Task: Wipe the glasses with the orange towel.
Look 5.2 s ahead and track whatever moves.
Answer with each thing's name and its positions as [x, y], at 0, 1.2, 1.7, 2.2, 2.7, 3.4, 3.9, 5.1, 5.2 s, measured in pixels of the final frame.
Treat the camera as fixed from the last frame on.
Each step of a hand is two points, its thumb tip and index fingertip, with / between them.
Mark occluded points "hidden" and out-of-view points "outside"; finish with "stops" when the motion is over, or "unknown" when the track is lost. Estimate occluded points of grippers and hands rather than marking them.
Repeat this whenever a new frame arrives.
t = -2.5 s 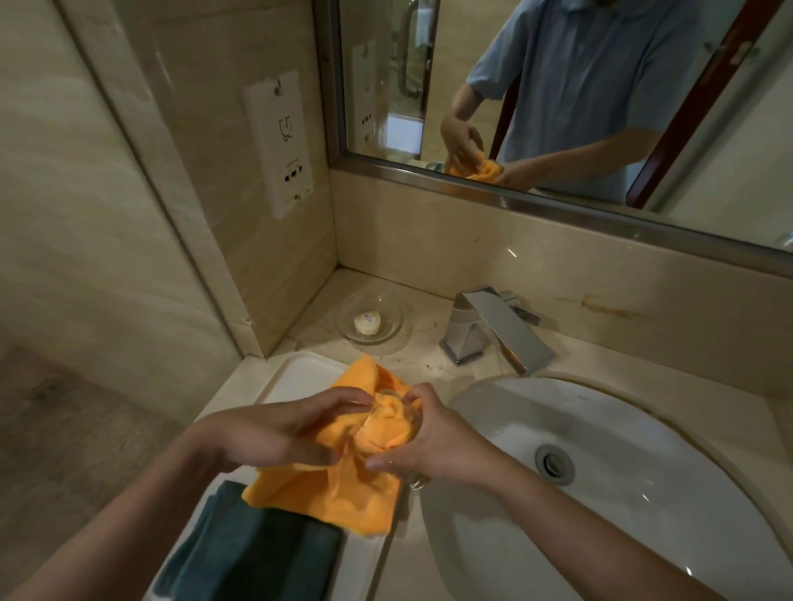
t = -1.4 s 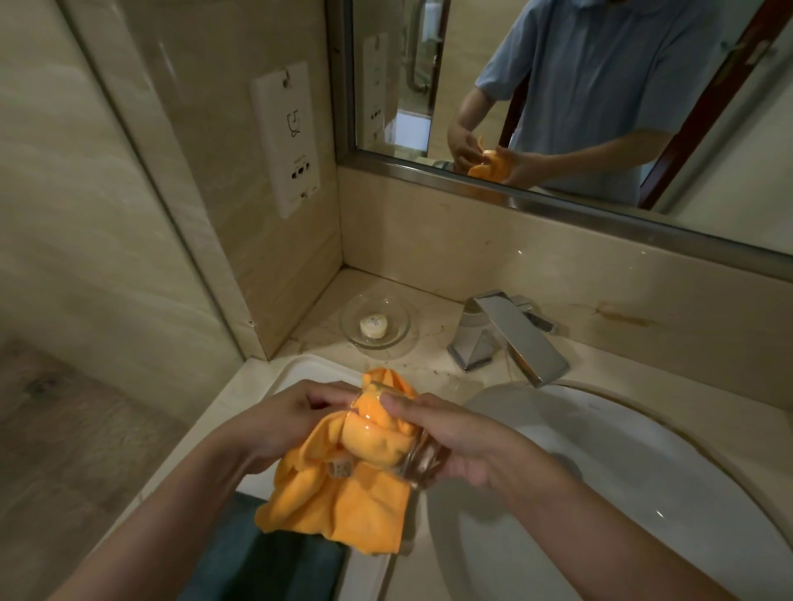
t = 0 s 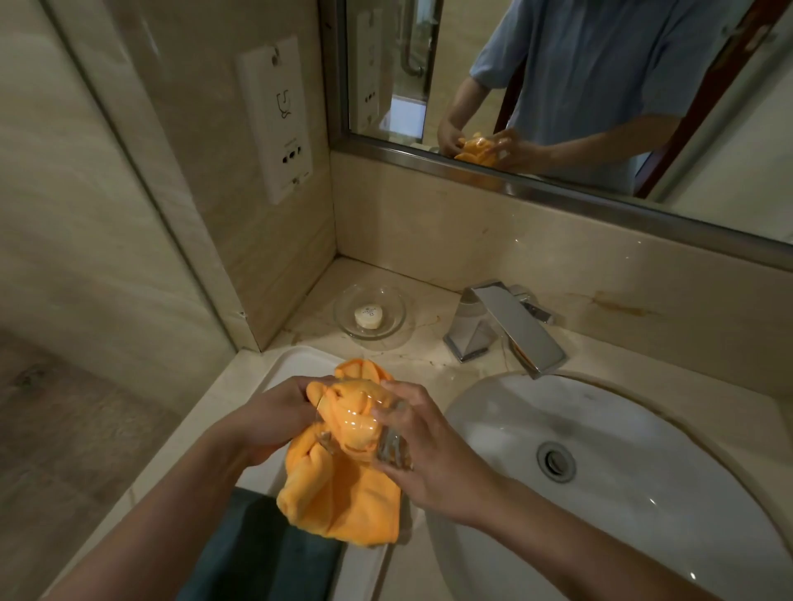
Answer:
orange towel: [341, 471] [337, 478] [331, 472] [336, 469] [325, 461] [329, 462] [321, 470] [291, 461] [288, 460]
clear drinking glass: [372, 425] [370, 407] [369, 401] [374, 397] [377, 399] [380, 399] [389, 430] [426, 441] [428, 447]
left hand: [355, 414]/[366, 410] [351, 412]/[355, 413] [346, 398]/[357, 408] [356, 399]/[353, 406] [360, 390]/[365, 394] [359, 387]/[370, 388] [362, 403]/[363, 410] [265, 388]/[250, 387] [257, 380]/[239, 381]
right hand: [369, 465]/[365, 404] [376, 440]/[360, 387] [363, 410]/[380, 373] [360, 444]/[384, 352] [367, 380]/[373, 403] [363, 407]/[375, 397] [403, 395]/[362, 460] [426, 511]/[409, 433] [435, 527]/[413, 436]

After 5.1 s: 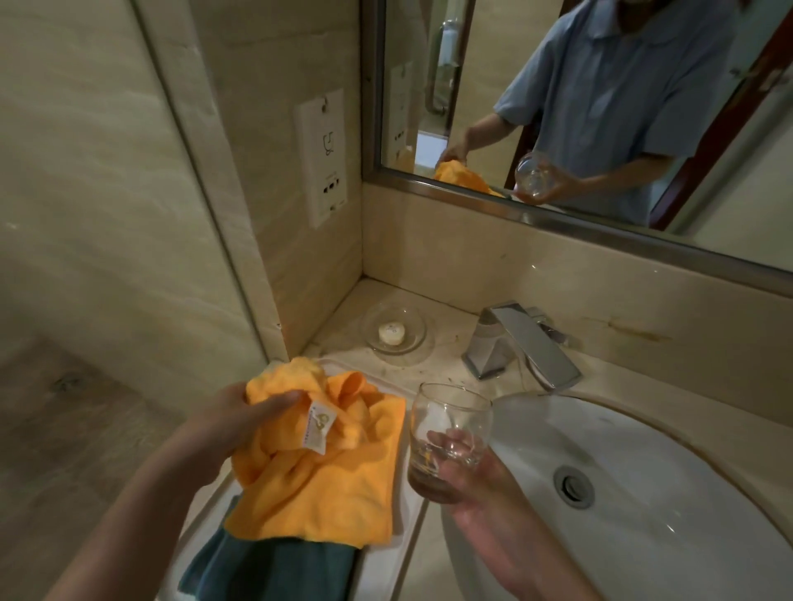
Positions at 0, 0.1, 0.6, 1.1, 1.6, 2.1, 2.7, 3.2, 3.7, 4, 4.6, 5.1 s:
orange towel: [320, 461] [317, 460] [312, 444] [306, 446] [332, 459] [332, 453] [326, 459] [328, 455] [330, 455] [326, 454] [333, 442] [343, 452]
clear drinking glass: [447, 441] [450, 446] [408, 471] [361, 412] [364, 356] [376, 357] [355, 397] [357, 426] [368, 424] [358, 411] [382, 396] [387, 367]
left hand: [300, 391]/[285, 391] [293, 384]/[276, 385] [280, 373]/[271, 349] [356, 392]/[330, 348] [284, 356]/[351, 355] [293, 357]/[347, 352] [328, 330]/[364, 322] [344, 376]/[360, 392] [339, 368]/[359, 382] [337, 363]/[358, 371] [334, 359]/[362, 370] [350, 387]/[377, 385]
right hand: [448, 498]/[431, 437] [457, 512]/[435, 440] [386, 529]/[397, 464] [318, 443]/[359, 383] [318, 390]/[381, 332] [334, 382]/[375, 349] [319, 424]/[348, 375] [349, 462]/[338, 406] [372, 372]/[342, 438] [370, 377]/[350, 423] [409, 364]/[379, 378] [395, 362]/[369, 369]

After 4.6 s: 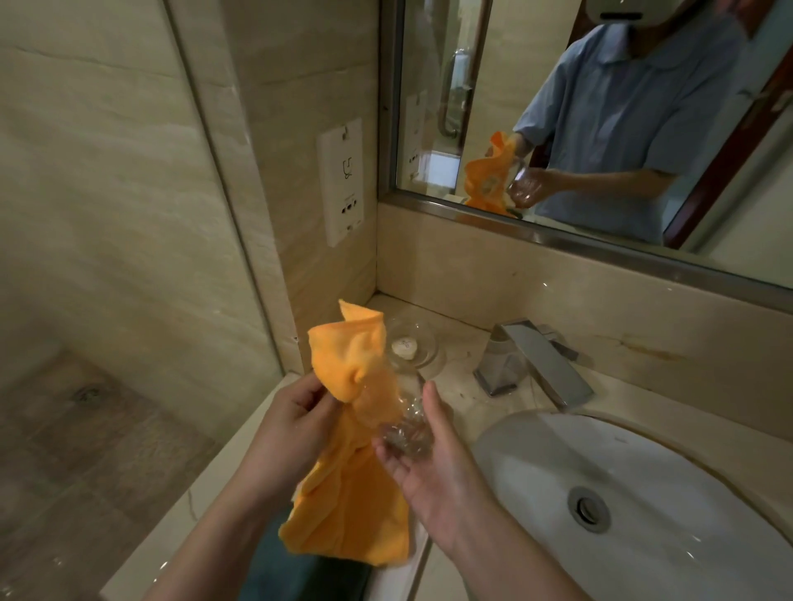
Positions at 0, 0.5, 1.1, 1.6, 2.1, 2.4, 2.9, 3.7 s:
orange towel: [349, 452] [359, 462] [355, 479] [350, 473] [363, 456] [347, 450] [345, 459] [359, 460]
clear drinking glass: [396, 409] [401, 381] [384, 392] [401, 379] [400, 415] [373, 418] [379, 458] [394, 423]
left hand: [351, 371]/[378, 382] [366, 399]/[393, 397] [370, 401]/[396, 405] [370, 410]/[392, 403] [352, 344]/[379, 365] [359, 355]/[388, 390] [373, 413]/[373, 408] [386, 401]/[388, 374]
right hand: [423, 378]/[393, 392] [410, 376]/[384, 383] [346, 442]/[387, 358] [357, 427]/[396, 357] [352, 449]/[374, 412] [333, 472]/[361, 397] [393, 456]/[359, 442] [418, 378]/[394, 436]

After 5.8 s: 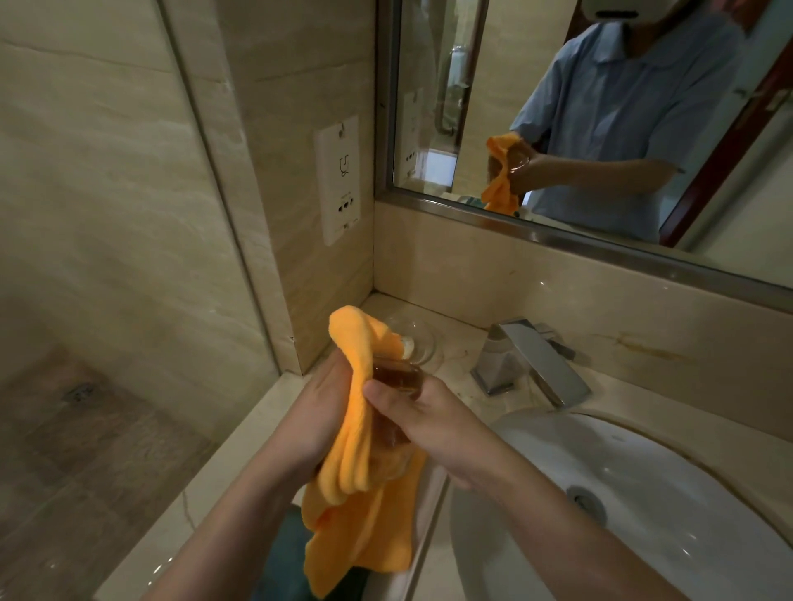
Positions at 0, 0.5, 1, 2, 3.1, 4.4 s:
orange towel: [357, 465] [352, 471] [346, 480] [344, 479] [351, 479] [353, 465]
clear drinking glass: [390, 415] [371, 429] [394, 458] [375, 388] [407, 363] [412, 358]
right hand: [356, 386]/[351, 390] [341, 396]/[338, 406] [332, 443]/[342, 423] [344, 417]/[365, 368] [356, 401]/[386, 360] [347, 400]/[387, 333]

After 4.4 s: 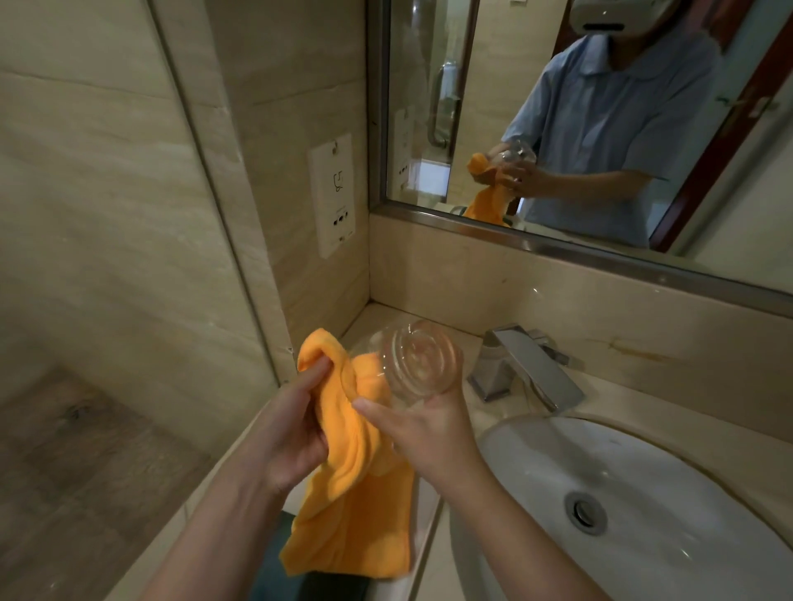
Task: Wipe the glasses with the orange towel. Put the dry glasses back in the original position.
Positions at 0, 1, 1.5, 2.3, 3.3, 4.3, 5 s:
orange towel: [351, 471] [347, 491] [407, 451] stops
clear drinking glass: [406, 366] [484, 421] outside hidden hidden hidden hidden
left hand: [338, 356]/[369, 368] [370, 482]/[336, 392] outside unknown
right hand: [344, 408]/[383, 342] [530, 390]/[437, 424] outside unknown

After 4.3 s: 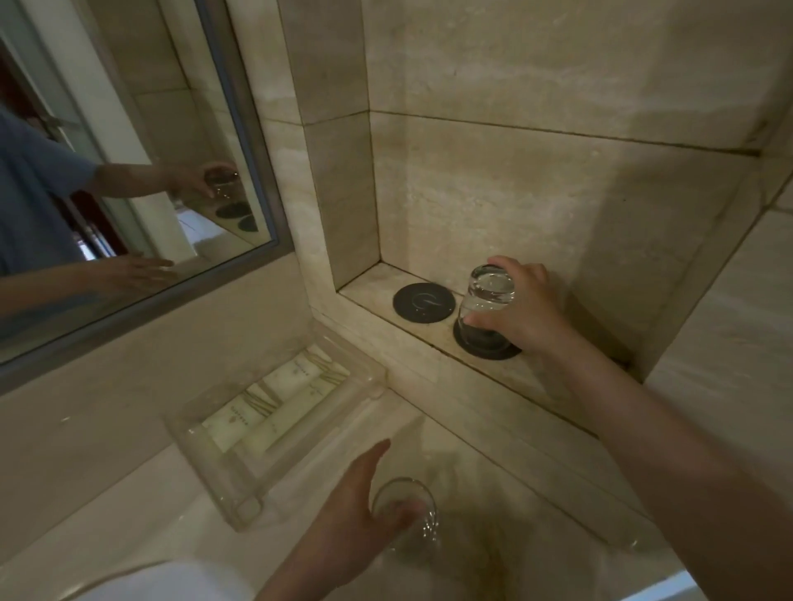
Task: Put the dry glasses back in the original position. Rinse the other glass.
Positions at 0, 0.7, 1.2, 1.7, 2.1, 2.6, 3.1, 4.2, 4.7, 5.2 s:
clear drinking glass: [487, 307] [492, 327] hidden hidden hidden hidden hidden hidden hidden hidden
clear drinking glass: [406, 517] [357, 534] outside outside outside outside outside outside outside outside
left hand: [427, 504]/[392, 428] [391, 578]/[330, 466] outside outside outside outside outside outside outside outside
right hand: [462, 317]/[483, 255] outside/[401, 502] outside outside outside outside outside outside outside outside

